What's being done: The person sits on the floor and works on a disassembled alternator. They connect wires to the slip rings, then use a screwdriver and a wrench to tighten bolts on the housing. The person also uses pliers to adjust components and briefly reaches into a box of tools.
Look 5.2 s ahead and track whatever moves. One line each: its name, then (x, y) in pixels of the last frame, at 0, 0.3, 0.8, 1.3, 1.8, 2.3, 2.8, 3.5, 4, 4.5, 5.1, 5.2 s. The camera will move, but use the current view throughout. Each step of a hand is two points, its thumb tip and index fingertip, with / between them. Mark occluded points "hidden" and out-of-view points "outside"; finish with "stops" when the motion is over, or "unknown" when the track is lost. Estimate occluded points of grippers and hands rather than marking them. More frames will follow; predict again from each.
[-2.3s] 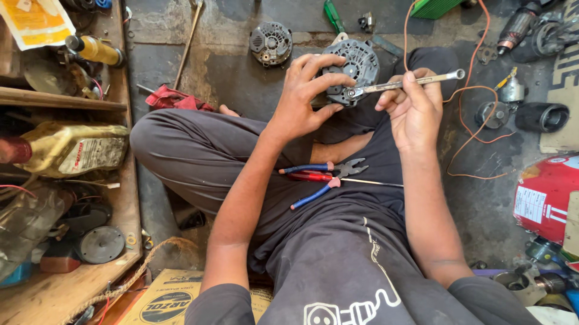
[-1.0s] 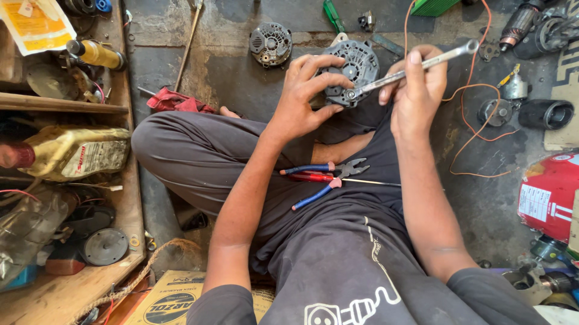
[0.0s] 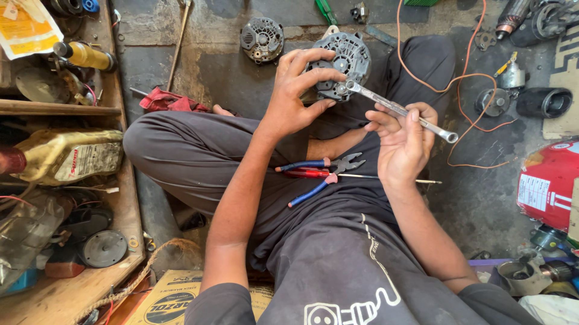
silver ring wrench: (401, 111) (394, 113) (379, 131) (397, 45) (346, 43) (264, 35) (308, 130) (344, 146) (406, 100) (405, 52) (357, 37) (353, 35)
left hand: (331, 106)/(340, 78) (331, 105)/(341, 79) (330, 105)/(341, 81) (329, 107)/(334, 85) (330, 104)/(319, 49) (330, 100)/(306, 47) (325, 97)/(308, 43) (338, 105)/(335, 86) (338, 106)/(331, 90) (338, 103)/(333, 92) stops
right hand: (418, 113)/(411, 108) (411, 116)/(405, 110) (397, 143)/(394, 126) (415, 32)/(416, 9) outside/(348, 5) (266, 45)/(263, 39) (268, 154)/(292, 145) (324, 158)/(335, 146) (409, 104)/(408, 94) (419, 40)/(429, 17) (364, 1)/outside outside

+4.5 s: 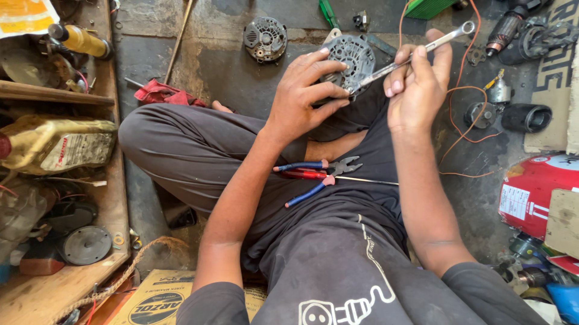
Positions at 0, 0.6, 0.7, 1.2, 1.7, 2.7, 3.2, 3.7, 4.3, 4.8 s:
silver ring wrench: (410, 60) (366, 42) (362, 39) (292, 1) (315, 123) (371, 137) (411, 83) (412, 57) (405, 50) (379, 40)
left hand: (344, 104)/(340, 92) (346, 105)/(342, 94) (346, 104)/(343, 92) (317, 100)/(311, 89) (301, 86)/(294, 71) (346, 101)/(347, 81) (347, 101)/(344, 83) (347, 100)/(345, 81) (347, 100)/(346, 77) (347, 100)/(340, 65)
right hand: (424, 49)/(434, 28) (375, 8)/outside (365, 2)/outside (287, 14)/(292, 22) (270, 149)/(293, 140) (362, 146)/(368, 137) (420, 86)/(418, 66) (428, 46)/(428, 30) (421, 36)/(419, 18) (400, 5)/outside

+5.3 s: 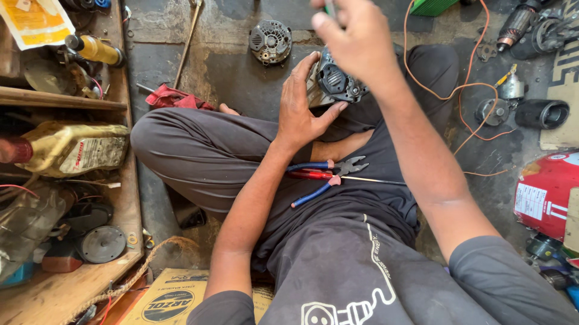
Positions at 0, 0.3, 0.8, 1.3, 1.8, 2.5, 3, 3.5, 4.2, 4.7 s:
silver ring wrench: (332, 14) (279, 71) (341, 141) (379, 136) (398, 123) (403, 49) (354, 64) (315, 116) (392, 123) (415, 80)
large gray alternator with mounting lug: (341, 76) (352, 63) (345, 67) (351, 65) (349, 68) (348, 68) (347, 71) (350, 66) stops
left hand: (344, 105)/(310, 57) (336, 103)/(317, 65) (342, 104)/(343, 78) (356, 97)/(349, 84) (359, 99)/(347, 85) (359, 98)/(346, 86) (358, 99)/(331, 70) (352, 102)/(349, 74) (356, 98)/(351, 79) (358, 96)/(350, 81)
right hand: (322, 20)/(327, 16) (275, 84)/(301, 77) (312, 162)/(337, 154) (379, 150)/(382, 141) (404, 127)/(421, 118) (421, 27)/(429, 4) (332, 1)/(346, 18) (270, 138)/(293, 125) (400, 135)/(403, 122) (431, 78)/(428, 72)

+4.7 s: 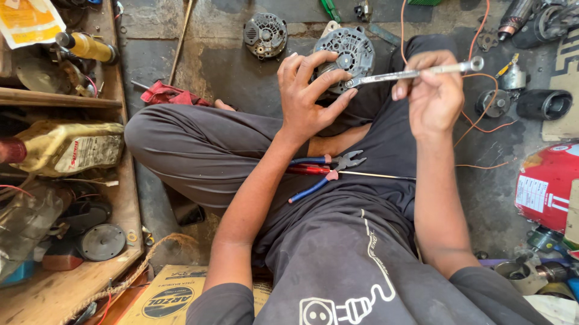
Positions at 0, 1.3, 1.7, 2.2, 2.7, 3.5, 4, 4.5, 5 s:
silver ring wrench: (412, 74) (402, 50) (407, 52) (376, 43) (397, 41) (408, 102) (405, 101) stops
left hand: (353, 91)/(344, 76) (351, 92)/(342, 78) (349, 91)/(341, 78) (350, 92)/(341, 79) (352, 95)/(346, 77) (345, 108)/(346, 78) stops
right hand: (429, 71)/(425, 65) outside/(437, 6) (461, 6)/(443, 17) outside outside/(445, 1) (444, 63)/(426, 73) (440, 62)/(421, 72) unknown

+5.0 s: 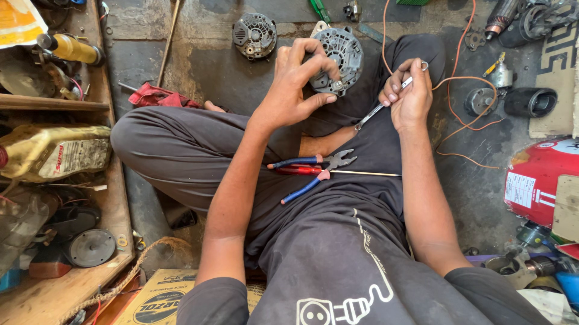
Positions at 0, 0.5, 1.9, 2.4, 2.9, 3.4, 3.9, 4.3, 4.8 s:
silver ring wrench: (391, 97) hidden (375, 88) stops

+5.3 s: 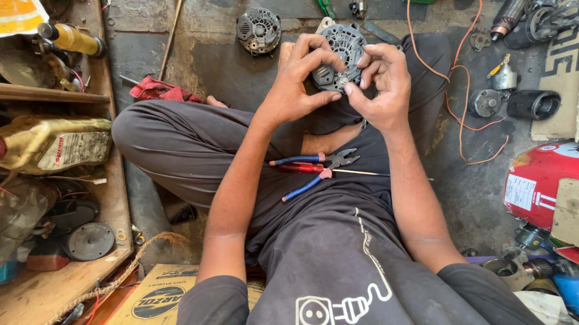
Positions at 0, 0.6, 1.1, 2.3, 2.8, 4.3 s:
left hand: (339, 101)/(338, 71) (338, 101)/(341, 74) (337, 101)/(343, 74) (348, 92)/(345, 78) (349, 94)/(347, 77) (318, 97)/(300, 57)
right hand: (347, 88)/(370, 49) (348, 88)/(370, 50) (349, 86)/(367, 51) (364, 86)/(364, 58) (365, 85)/(363, 59) (327, 105)/(369, 42)

